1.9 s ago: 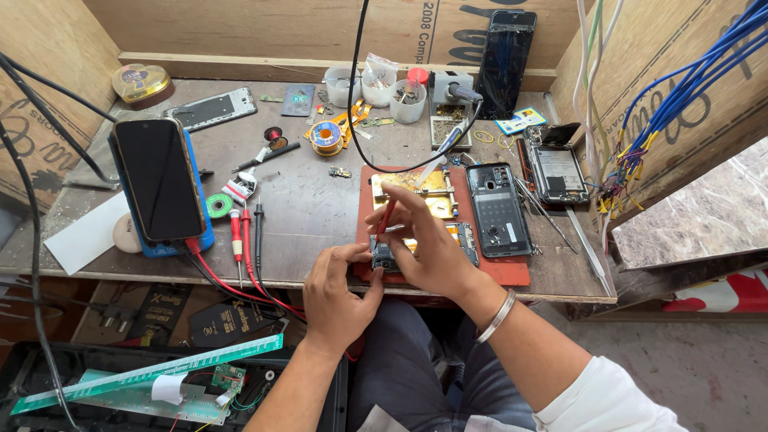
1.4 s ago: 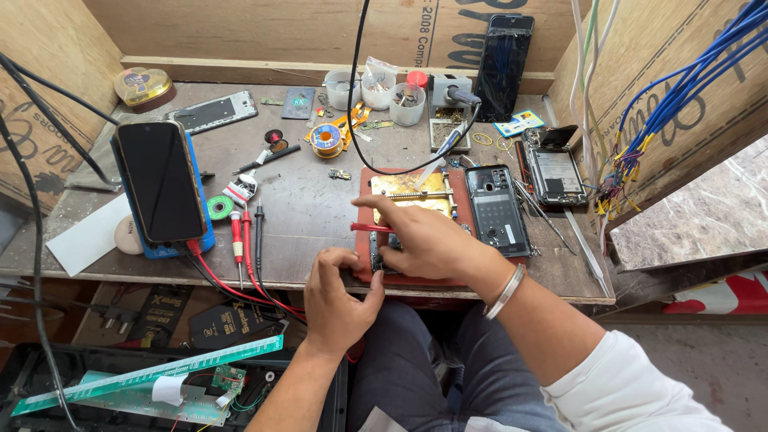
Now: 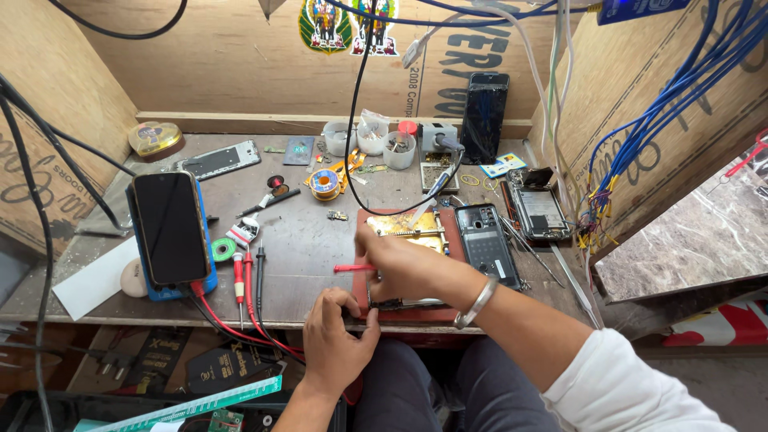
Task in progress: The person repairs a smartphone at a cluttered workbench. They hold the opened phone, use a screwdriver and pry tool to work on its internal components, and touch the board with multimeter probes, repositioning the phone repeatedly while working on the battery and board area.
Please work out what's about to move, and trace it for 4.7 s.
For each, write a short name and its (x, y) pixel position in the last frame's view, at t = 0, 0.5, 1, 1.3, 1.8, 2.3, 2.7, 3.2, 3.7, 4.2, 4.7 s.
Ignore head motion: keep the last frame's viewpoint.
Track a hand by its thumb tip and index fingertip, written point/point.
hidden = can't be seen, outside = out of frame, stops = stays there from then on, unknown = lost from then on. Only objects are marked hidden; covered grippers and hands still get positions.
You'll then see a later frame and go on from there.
red precision screwdriver: (354, 268) (483, 229) (470, 220) (422, 251) (393, 268) (387, 275) (365, 286) (369, 278) (374, 284) (369, 277) (369, 280)
left hand: (373, 311)/(348, 306) (372, 310)/(350, 307) (376, 312)/(359, 296) (378, 312)/(359, 292) (379, 312)/(360, 292) (380, 312)/(361, 289) (380, 310)/(352, 289) stops
right hand: (372, 290)/(363, 251) (480, 250)/(492, 223) (484, 238)/(475, 195) (414, 267)/(439, 215) (386, 289)/(399, 240) (383, 295)/(386, 254) (371, 296)/(362, 267) (376, 287)/(369, 261) (379, 281)/(370, 258) (377, 288)/(370, 264) (375, 291)/(371, 259)

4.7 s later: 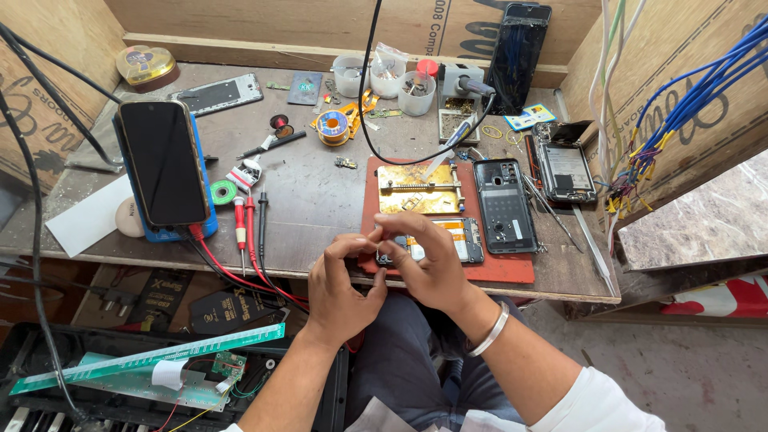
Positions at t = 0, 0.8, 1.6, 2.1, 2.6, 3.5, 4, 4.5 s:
red precision screwdriver: (377, 234) (389, 232) (423, 218) (409, 232) (500, 190) (512, 186) (488, 234) (477, 236)
black plastic motherboard cover: (391, 245) (391, 245) (391, 245) (395, 241) (498, 202) (506, 201) stops
right hand: (382, 246)/(380, 213) (395, 250)/(392, 204) (416, 251)/(405, 185) (394, 273)/(387, 187) (481, 233)/(479, 153) (508, 224)/(508, 134) (468, 265)/(465, 213) (458, 271)/(466, 226)

